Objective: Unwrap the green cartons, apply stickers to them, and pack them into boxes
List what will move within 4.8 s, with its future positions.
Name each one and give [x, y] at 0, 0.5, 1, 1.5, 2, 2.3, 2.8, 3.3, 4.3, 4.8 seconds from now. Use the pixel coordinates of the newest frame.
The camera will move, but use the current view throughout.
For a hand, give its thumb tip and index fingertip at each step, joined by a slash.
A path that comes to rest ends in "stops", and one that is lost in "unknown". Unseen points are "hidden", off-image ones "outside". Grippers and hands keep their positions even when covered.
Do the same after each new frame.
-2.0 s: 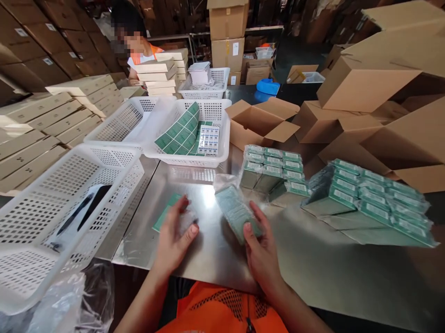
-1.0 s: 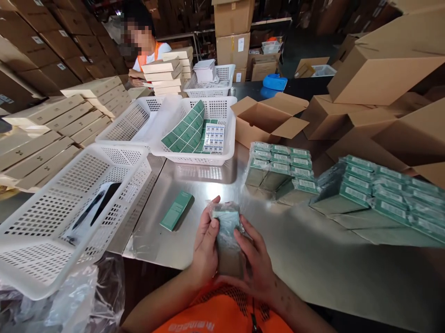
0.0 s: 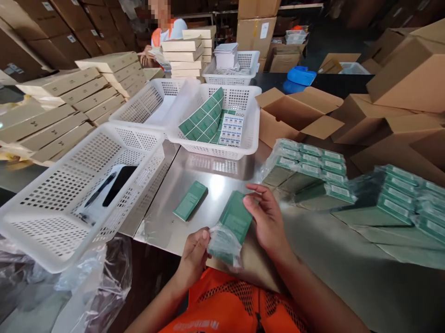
green carton: [232, 225] [205, 208] [200, 204] stops
green carton: [280, 172] [280, 172] [280, 172] [259, 198] [249, 236] [252, 234] [242, 241] [219, 209] stops
green carton: [300, 179] [300, 179] [300, 179] [300, 179] [300, 179] [300, 179] [300, 179] [300, 179] [303, 182] [249, 230]
clear plastic wrappers: [224, 245] [224, 250] [225, 254] [225, 260] [243, 271] [251, 279] [230, 277] [210, 264] hidden hidden
left hand: [207, 232]/[210, 256] [185, 225]/[181, 208] [178, 222]/[175, 210] [231, 226]/[231, 223] [247, 218]/[245, 209] [261, 242]/[261, 223] [246, 245]/[246, 240] [207, 276]/[202, 284] unknown
right hand: [249, 193]/[248, 186] [205, 206]/[214, 184] [223, 190]/[231, 165] [272, 208]/[266, 189] [246, 246]/[259, 222] [250, 245]/[262, 243] [244, 229]/[244, 226] [221, 197]/[228, 191] [303, 191]/[286, 189] [244, 267]/[264, 232]

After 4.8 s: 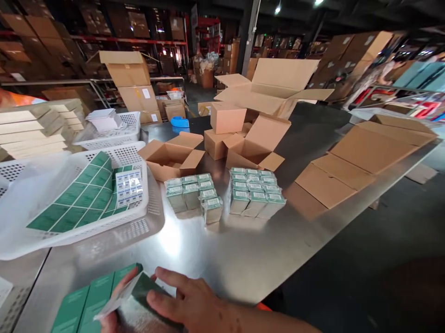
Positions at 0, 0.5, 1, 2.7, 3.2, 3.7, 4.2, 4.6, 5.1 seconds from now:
green carton: [145, 303] [168, 313] [186, 270] [144, 290] [143, 283] stops
green carton: [213, 212] [213, 212] [213, 212] [213, 212] [209, 222] [165, 311] [183, 314] [187, 325] [190, 321]
clear plastic wrappers: hidden hidden [180, 327] outside outside outside outside outside outside
right hand: outside/[148, 297] outside/[170, 287] [201, 279]/[186, 261] [146, 267]/[154, 245] [209, 226]/[203, 219] [177, 311]/[174, 271] outside/[179, 283] outside/[188, 291] outside/[194, 291]

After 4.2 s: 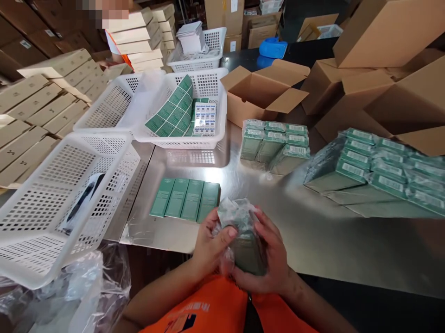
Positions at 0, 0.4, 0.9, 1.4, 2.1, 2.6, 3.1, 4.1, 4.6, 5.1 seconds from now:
green carton: [243, 241] [251, 254] [255, 253] [255, 252] [267, 248] [274, 242] [251, 245] [226, 205] [220, 205] [222, 202]
clear plastic wrappers: [225, 259] [227, 263] [228, 263] [222, 266] [232, 252] [236, 249] [231, 269] [234, 285] [197, 286] [194, 249]
left hand: [233, 227]/[233, 212] [222, 220]/[226, 204] [214, 209]/[232, 214] [231, 210]/[232, 222] [223, 216]/[224, 225] [239, 240]/[241, 214] [259, 255]/[255, 224] [217, 312]/[213, 318] [218, 314]/[210, 302] [188, 291]/[177, 296]
right hand: [235, 259]/[255, 222] [250, 266]/[264, 234] [254, 272]/[272, 239] [257, 272]/[278, 243] [265, 269]/[284, 235] [275, 257]/[291, 234] [252, 228]/[253, 204] [230, 189]/[235, 179] [209, 230]/[223, 184] [206, 254]/[198, 256]

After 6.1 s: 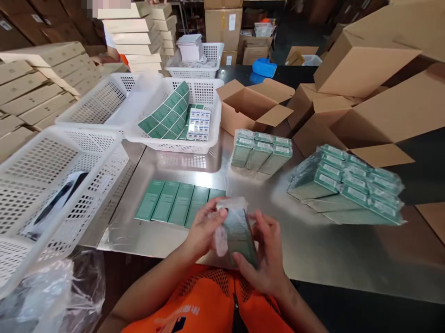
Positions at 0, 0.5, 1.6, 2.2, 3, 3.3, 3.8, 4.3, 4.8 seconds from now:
green carton: [240, 235] [245, 244] [257, 253] [251, 253] [252, 245] [266, 232] [249, 252] [254, 209] [237, 206]
clear plastic wrappers: [220, 240] [225, 252] [217, 272] [211, 253] [227, 252] [246, 278] [232, 286] [234, 255] [208, 271]
left hand: [223, 207]/[228, 200] [223, 220]/[224, 209] [221, 236]/[217, 232] [218, 231]/[238, 226] [222, 245]/[228, 248] [249, 259]/[243, 246] [245, 269]/[225, 264] [226, 278]/[219, 283] [208, 284]/[192, 282]
right hand: [238, 247]/[256, 209] [245, 262]/[261, 212] [280, 261]/[243, 222] [265, 259]/[243, 221] [261, 256]/[254, 222] [277, 247]/[287, 221] [264, 210]/[246, 215] [266, 167]/[259, 183] [266, 161]/[276, 147]

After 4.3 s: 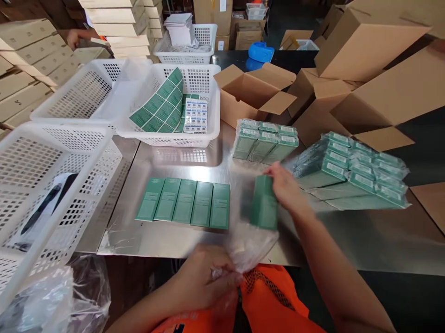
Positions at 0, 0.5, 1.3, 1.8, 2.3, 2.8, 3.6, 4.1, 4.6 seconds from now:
green carton: [264, 202] [245, 202] stops
green carton: [282, 149] [282, 149] [260, 219] [292, 255] [282, 241] [291, 224] [316, 224] [302, 243] [287, 216]
clear plastic wrappers: [247, 250] [222, 269] [250, 246] [289, 260] [278, 250] [284, 227] [292, 265] [283, 258] [297, 276]
left hand: [241, 275]/[234, 280] [224, 283]/[207, 282] [272, 234]/[262, 220] [310, 243]/[300, 244] [302, 217]/[278, 214] [280, 175]/[270, 177] [305, 231]/[287, 223] [285, 240]/[288, 244] [275, 308]/[263, 314]
right hand: [274, 157]/[265, 174] [274, 151]/[283, 135] [289, 225]/[282, 221] [338, 248]/[314, 241] [327, 211]/[315, 214] [287, 242]/[307, 229] [330, 253]/[362, 238] [314, 220]/[297, 208] [304, 186]/[289, 184]

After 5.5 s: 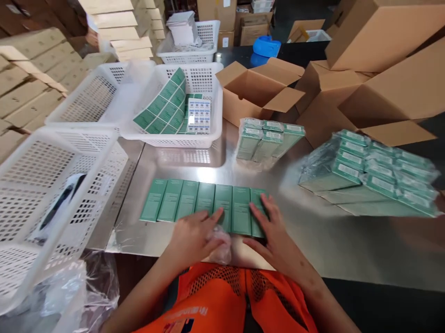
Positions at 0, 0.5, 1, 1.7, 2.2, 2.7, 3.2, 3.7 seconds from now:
green carton: [153, 200] [151, 201] [137, 227] stops
green carton: [170, 201] [165, 209] [157, 236] stops
green carton: [187, 200] [183, 211] [173, 232] stops
green carton: [204, 199] [199, 214] [195, 239] stops
green carton: [223, 203] [218, 216] [214, 254] stops
green carton: [241, 210] [238, 219] [235, 254] stops
green carton: [259, 212] [257, 221] [257, 258] stops
green carton: [268, 146] [268, 146] [268, 146] [271, 211] [263, 221] [259, 224] [258, 224] [252, 226]
clear plastic wrappers: [219, 246] [147, 237] [173, 232] [245, 218] [213, 237] [200, 244] [193, 249] [197, 263]
left hand: [212, 229]/[213, 206] [151, 208]/[148, 207] unknown
right hand: [247, 234]/[252, 204] [251, 221]/[259, 214] [270, 166]/[279, 141] [293, 222]/[284, 204] [303, 228]/[287, 216] [295, 229]/[280, 218] [285, 221]/[270, 216] [277, 227]/[263, 222]

